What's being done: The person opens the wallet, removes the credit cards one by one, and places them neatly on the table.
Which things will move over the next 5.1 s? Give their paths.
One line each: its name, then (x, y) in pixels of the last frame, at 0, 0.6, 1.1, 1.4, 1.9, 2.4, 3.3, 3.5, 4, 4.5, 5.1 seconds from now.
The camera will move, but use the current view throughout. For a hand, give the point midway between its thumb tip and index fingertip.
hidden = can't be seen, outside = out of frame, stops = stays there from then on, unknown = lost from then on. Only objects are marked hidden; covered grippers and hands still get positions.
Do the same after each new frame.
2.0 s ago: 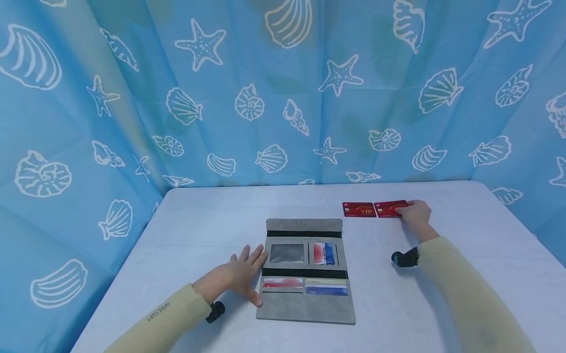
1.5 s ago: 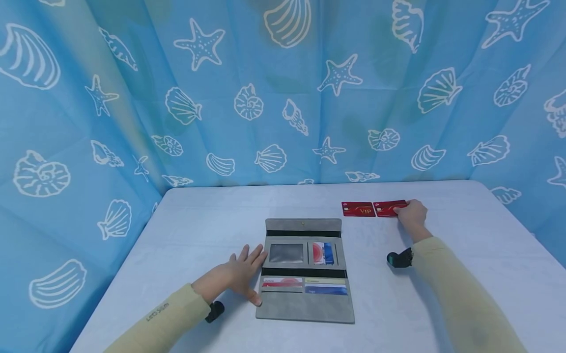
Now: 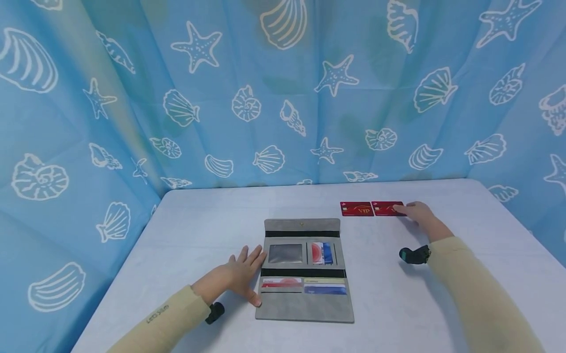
blue VIP card: (327, 253) (327, 253) (327, 253) (327, 253) (327, 253) (327, 253) (327, 253) (328, 253) (329, 252) (334, 252) (341, 253)
right hand: (402, 206) (405, 201) (386, 204) (370, 212) (347, 227) (334, 239) (328, 249) (328, 248) (330, 247) (338, 246) (352, 245)

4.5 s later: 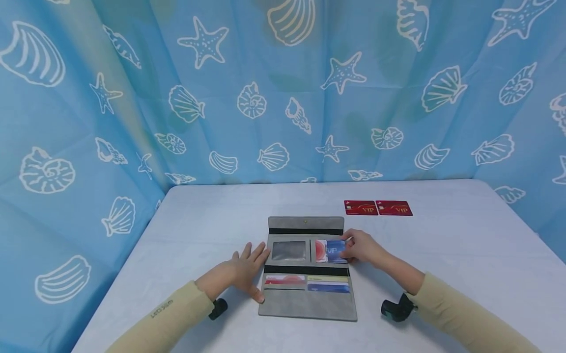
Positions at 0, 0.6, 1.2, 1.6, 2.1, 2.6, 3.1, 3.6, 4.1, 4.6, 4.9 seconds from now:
blue VIP card: (337, 251) (345, 252) (357, 250) (369, 244) (388, 234) (403, 223) (417, 208) (425, 201) (431, 197) stops
right hand: (342, 245) (355, 245) (370, 242) (382, 237) (402, 226) (417, 218) (433, 206) (441, 198) (447, 197) (448, 198) (447, 202)

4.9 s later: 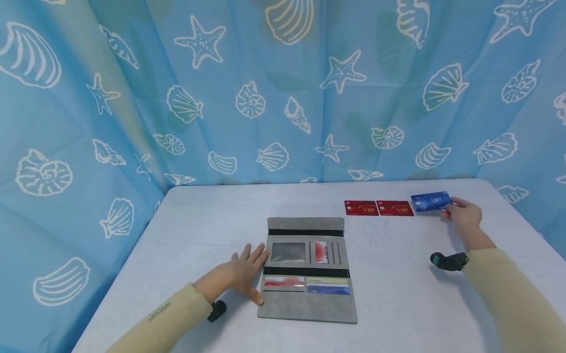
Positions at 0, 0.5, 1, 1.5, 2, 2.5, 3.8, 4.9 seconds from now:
right hand: (449, 202) (448, 205) (446, 206) (440, 207) (438, 209) (437, 211) (422, 204) (345, 230)

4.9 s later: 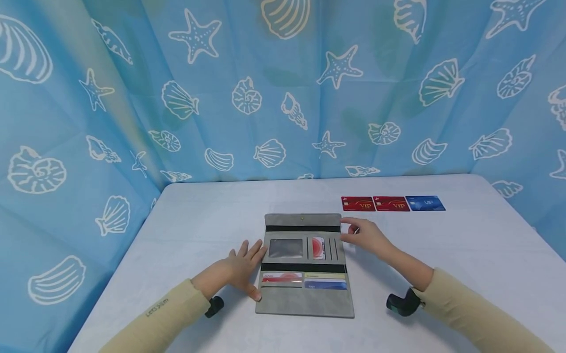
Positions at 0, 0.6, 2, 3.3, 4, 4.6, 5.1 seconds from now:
white card with purple picture: (322, 248) (322, 248) (326, 247) (339, 246) (361, 238) (385, 225) (409, 212)
right hand: (342, 226) (324, 243) (327, 239) (349, 240) (373, 232) (397, 221) (420, 205)

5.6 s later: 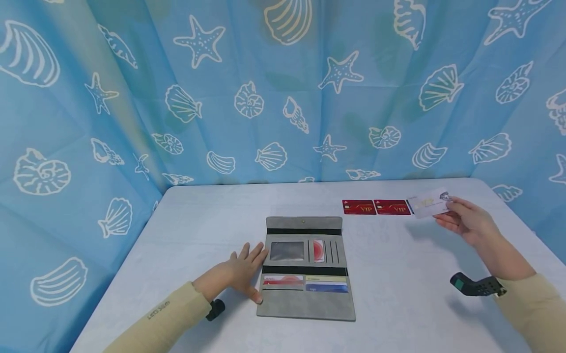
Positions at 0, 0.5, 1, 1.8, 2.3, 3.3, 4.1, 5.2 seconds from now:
white card with purple picture: (430, 203) (444, 197) (458, 193) (465, 199) (464, 203) (462, 205) stops
right hand: (441, 195) (456, 191) (468, 190) (477, 197) (473, 204) (471, 209) (463, 213) (460, 211)

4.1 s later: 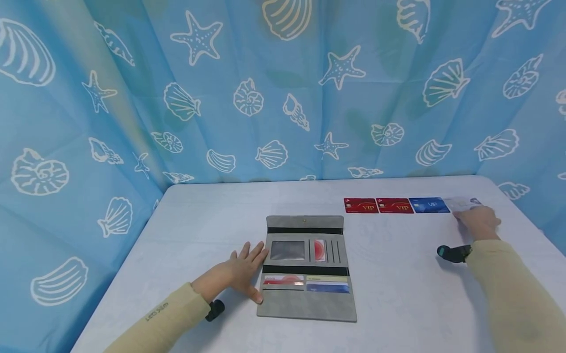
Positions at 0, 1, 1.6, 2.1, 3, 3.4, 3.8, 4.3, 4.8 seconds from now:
right hand: (467, 212) (465, 209) (465, 209) (429, 205) (359, 219) (345, 228) (330, 237) (320, 247) (320, 246)

